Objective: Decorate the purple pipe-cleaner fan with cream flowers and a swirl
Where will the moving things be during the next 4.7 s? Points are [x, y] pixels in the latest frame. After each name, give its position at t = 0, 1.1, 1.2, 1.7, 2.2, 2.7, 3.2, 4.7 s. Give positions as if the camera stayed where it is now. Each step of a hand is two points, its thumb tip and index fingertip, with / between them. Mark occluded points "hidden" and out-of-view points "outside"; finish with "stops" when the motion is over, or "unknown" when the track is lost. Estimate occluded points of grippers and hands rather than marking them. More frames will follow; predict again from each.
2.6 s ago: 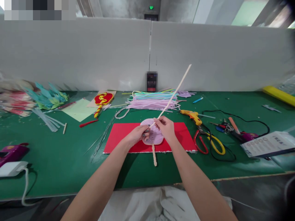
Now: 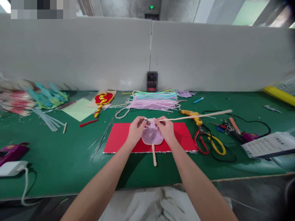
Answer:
cream pipe cleaner: [189, 117] [183, 147] [183, 141] [201, 114] [142, 92] [163, 90] [151, 95] [132, 110]
left hand: [147, 121]/[146, 120] [148, 124]/[149, 128] [147, 124]/[149, 126] [148, 126]/[151, 126] [150, 128]/[152, 129] [150, 127]/[152, 129] [151, 128]/[154, 127] [150, 126]/[152, 126]

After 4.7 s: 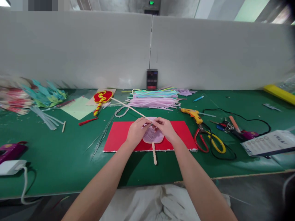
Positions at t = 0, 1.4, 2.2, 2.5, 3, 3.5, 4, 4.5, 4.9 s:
cream pipe cleaner: [131, 109] [125, 100] [118, 131] [118, 133] [118, 133] [117, 136] [118, 138] [117, 138] [118, 143]

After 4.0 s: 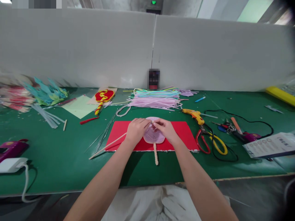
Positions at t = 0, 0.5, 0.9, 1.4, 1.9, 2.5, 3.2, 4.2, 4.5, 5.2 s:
cream pipe cleaner: [120, 138] [119, 138] [119, 142] [120, 143] [121, 142] [120, 136] [121, 135] [121, 139] [150, 144] [165, 145]
left hand: [150, 124]/[150, 123] [149, 124]/[150, 123] [149, 125]/[150, 124] [149, 125]/[150, 124] [149, 124]/[151, 123] [151, 124]/[153, 122] [152, 124]/[153, 124] [151, 121]/[152, 121] [153, 97]/[152, 98] [153, 116]/[156, 114]
right hand: [153, 124]/[152, 125] [152, 124]/[153, 125] [152, 125]/[154, 126] [152, 125]/[154, 126] [153, 123]/[154, 124] [154, 122]/[156, 124] [155, 122]/[156, 126] [149, 130]/[146, 123] [154, 114]/[152, 124] [158, 123]/[159, 130]

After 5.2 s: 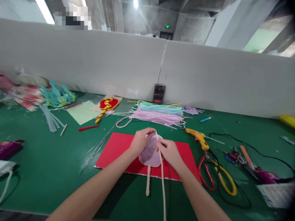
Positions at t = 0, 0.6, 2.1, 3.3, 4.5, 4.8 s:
cream pipe cleaner: [162, 172] [147, 162] [146, 162] [146, 166] [147, 164] [135, 160]
left hand: [154, 133]/[157, 132] [155, 140]/[159, 138] [158, 144]/[159, 144] [157, 145]/[157, 148] [159, 147]/[163, 145] [158, 142]/[161, 142]
right hand: [158, 143]/[158, 152] [160, 137]/[160, 144] [161, 139]/[162, 146] [160, 141]/[162, 148] [165, 137]/[167, 145] [165, 136]/[164, 144]

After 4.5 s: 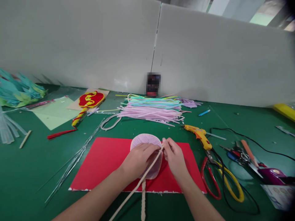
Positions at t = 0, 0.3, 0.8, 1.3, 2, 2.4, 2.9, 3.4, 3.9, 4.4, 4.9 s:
cream pipe cleaner: [141, 180] [124, 178] [117, 172] [124, 137] [121, 140] [122, 143] [117, 140] [115, 137] [119, 136] [135, 131] [134, 112]
left hand: [156, 154]/[160, 151] [154, 151]/[157, 150] [155, 149]/[155, 149] [152, 144]/[151, 143] [153, 149]/[154, 148] [154, 149]/[157, 150] [154, 149]/[155, 151] [154, 148]/[155, 150] [153, 148]/[156, 150] [151, 144]/[152, 146] [149, 144]/[152, 142]
right hand: [163, 141]/[165, 151] [163, 140]/[162, 150] [163, 141]/[161, 146] [159, 144]/[158, 148] [159, 144]/[159, 150] [161, 143]/[160, 149] [159, 144]/[160, 151] [160, 144]/[160, 151] [160, 145]/[160, 151] [161, 145]/[160, 149] [159, 147]/[157, 150]

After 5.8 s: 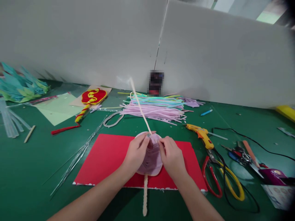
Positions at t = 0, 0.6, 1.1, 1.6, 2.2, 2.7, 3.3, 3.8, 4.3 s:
cream pipe cleaner: [141, 110] [213, 170] [211, 92] [146, 168] [153, 171] [144, 178] [168, 132] [166, 129] [165, 131]
left hand: [149, 136]/[155, 134] [157, 136]/[158, 133] [166, 128]/[170, 130] [164, 130]/[168, 126] [166, 134]/[167, 141] [169, 134]/[169, 137] [167, 134]/[168, 136] [166, 132]/[167, 133] [166, 131]/[165, 136]
right hand: [160, 143]/[158, 146] [163, 142]/[161, 143] [174, 138]/[171, 135] [170, 134]/[168, 133] [172, 136]/[170, 136] [172, 136]/[169, 138] [171, 133]/[167, 137] [171, 132]/[168, 135] [168, 134]/[167, 137]

